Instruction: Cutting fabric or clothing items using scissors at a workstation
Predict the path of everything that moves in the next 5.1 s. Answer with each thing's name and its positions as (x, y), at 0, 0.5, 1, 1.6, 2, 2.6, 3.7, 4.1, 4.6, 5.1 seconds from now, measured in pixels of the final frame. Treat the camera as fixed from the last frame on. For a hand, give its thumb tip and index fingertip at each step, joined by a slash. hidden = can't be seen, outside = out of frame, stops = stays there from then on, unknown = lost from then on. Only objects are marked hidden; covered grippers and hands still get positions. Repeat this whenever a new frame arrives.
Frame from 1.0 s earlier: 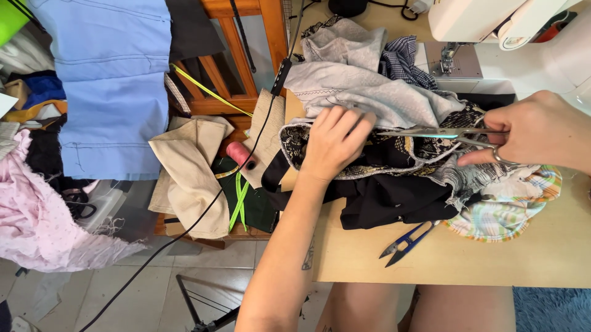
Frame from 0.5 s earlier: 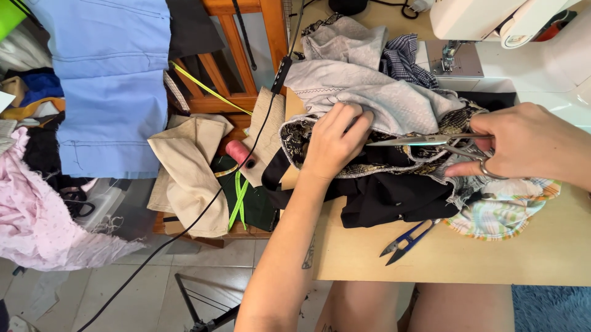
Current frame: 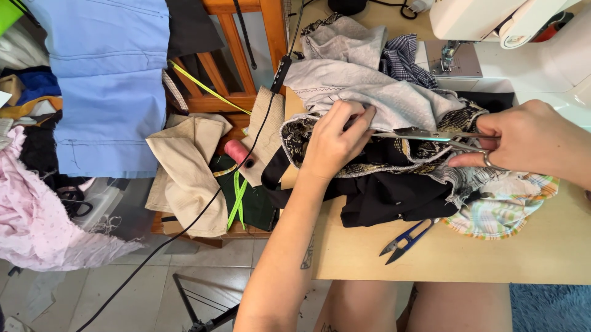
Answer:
large metal scissors: (448, 137) (448, 139) (437, 142) (438, 139) (430, 141) (431, 132) (432, 127) (436, 125) (432, 129) (423, 136)
left hand: (368, 122)/(370, 111) (371, 122)/(363, 109) (379, 130)/(369, 112) (382, 127)/(369, 109) (381, 128)/(369, 111) (349, 121)/(348, 111) (321, 113)/(325, 99) (314, 117)/(330, 100) (358, 119)/(358, 115) (369, 127)/(361, 122)
right hand: (456, 165)/(506, 145) (459, 165)/(512, 142) (445, 175)/(492, 149) (448, 175)/(498, 150) (438, 168)/(492, 141) (445, 158)/(501, 127) (452, 150)/(505, 129) (455, 152)/(511, 134) (454, 158)/(508, 128) (434, 165)/(485, 140)

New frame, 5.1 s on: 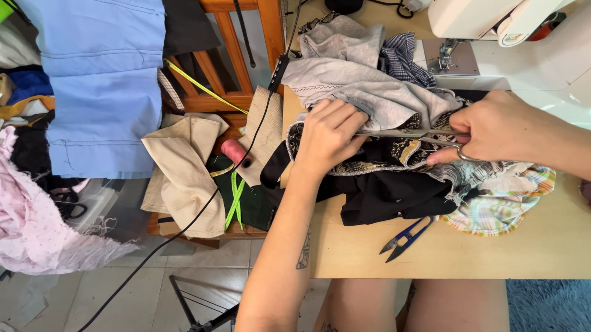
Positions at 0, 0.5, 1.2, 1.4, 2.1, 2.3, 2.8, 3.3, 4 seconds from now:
large metal scissors: (421, 135) (421, 134) (415, 124) (414, 128) (407, 130) (398, 129) (402, 130) (400, 130) (400, 134)
left hand: (367, 125)/(359, 121) (366, 129)/(361, 120) (350, 119)/(326, 114) (346, 119)/(328, 113) (361, 130)/(337, 113) (356, 126)/(330, 103) (350, 119)/(327, 117) (336, 131)/(322, 113) (316, 122)/(321, 121)
right hand: (432, 163)/(482, 138) (435, 160)/(489, 127) (433, 150)/(481, 121) (430, 156)/(481, 126) (423, 164)/(471, 123) (408, 164)/(460, 132) (415, 161)/(464, 132) (414, 161)/(464, 133) (408, 164)/(458, 144)

